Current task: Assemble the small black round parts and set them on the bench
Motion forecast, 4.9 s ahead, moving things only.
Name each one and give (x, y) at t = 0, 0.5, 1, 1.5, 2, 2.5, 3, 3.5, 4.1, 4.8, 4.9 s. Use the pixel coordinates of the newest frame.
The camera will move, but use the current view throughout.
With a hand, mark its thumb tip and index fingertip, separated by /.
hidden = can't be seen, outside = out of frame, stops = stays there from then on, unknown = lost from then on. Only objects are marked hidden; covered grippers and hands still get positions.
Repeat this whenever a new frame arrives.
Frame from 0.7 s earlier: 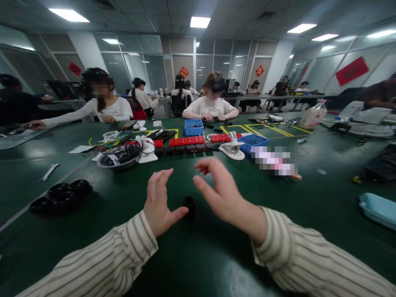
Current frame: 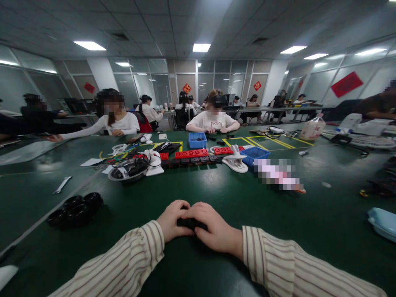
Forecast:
small black round part: (191, 223) (195, 218) (191, 224) (192, 225) (193, 225) (192, 231) (195, 226) (193, 228) (189, 231) (194, 228) (193, 230)
left hand: (193, 231)/(194, 217) (197, 229)/(197, 213) (194, 232)/(197, 215) (196, 235)/(196, 222) (197, 236)/(195, 218) (195, 239)/(199, 219) (197, 236)/(198, 221) (198, 245)/(200, 217) (195, 241)/(195, 231) stops
right hand: (194, 228)/(181, 219) (188, 222)/(192, 215) (188, 232)/(182, 219) (199, 231)/(191, 231) (188, 228)/(192, 219) (193, 240)/(184, 236) (190, 229)/(192, 225) (189, 235)/(187, 224) (195, 244)/(186, 250) (189, 232)/(193, 229) (191, 235)/(189, 235)

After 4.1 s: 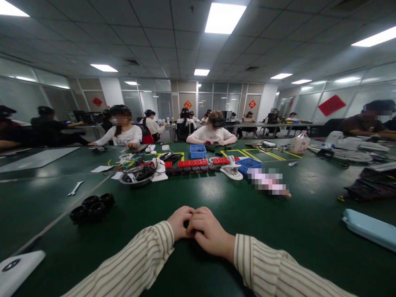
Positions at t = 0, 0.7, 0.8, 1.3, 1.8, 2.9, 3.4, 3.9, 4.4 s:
left hand: (196, 236)/(197, 227) (198, 234)/(197, 224) (196, 235)/(196, 226) (198, 244)/(199, 216) (198, 234)/(197, 223) (196, 235)/(196, 226) (201, 239)/(199, 216) (195, 233)/(197, 223) (197, 239)/(199, 214)
right hand: (198, 231)/(190, 236) (192, 224)/(195, 222) (194, 226)/(192, 226) (191, 225)/(192, 217) (193, 224)/(194, 221) (197, 226)/(194, 225) (194, 220)/(196, 213) (192, 225)/(194, 221) (192, 222)/(195, 213)

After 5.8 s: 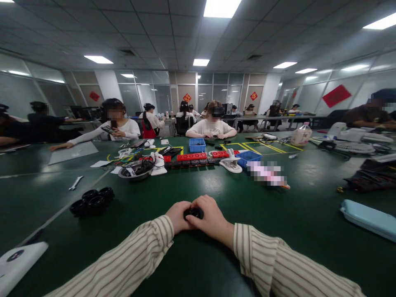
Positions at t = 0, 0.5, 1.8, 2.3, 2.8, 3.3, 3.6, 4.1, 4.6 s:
right hand: (190, 218)/(193, 211) (194, 224)/(186, 219) (189, 218)/(192, 207) (196, 225)/(189, 229) (187, 219)/(192, 207) (194, 226)/(187, 227) (191, 223)/(186, 214) (191, 221)/(187, 219) (188, 220)/(188, 214)

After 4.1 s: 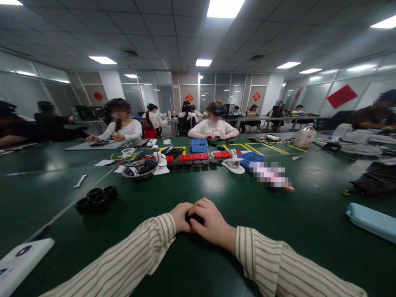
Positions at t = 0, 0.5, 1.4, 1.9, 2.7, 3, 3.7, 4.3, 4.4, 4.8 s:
small black round part: (194, 219) (195, 218) (195, 219) (196, 212) (198, 207) (196, 191) (199, 190) (196, 192) stops
right hand: (193, 221)/(190, 219) (191, 220)/(191, 214) (197, 225)/(189, 224) (193, 213)/(195, 209) (195, 205)/(197, 201) (196, 191)/(194, 188) (195, 188)/(198, 186) (198, 194)/(193, 189) (196, 191)/(195, 185) (196, 192)/(196, 189)

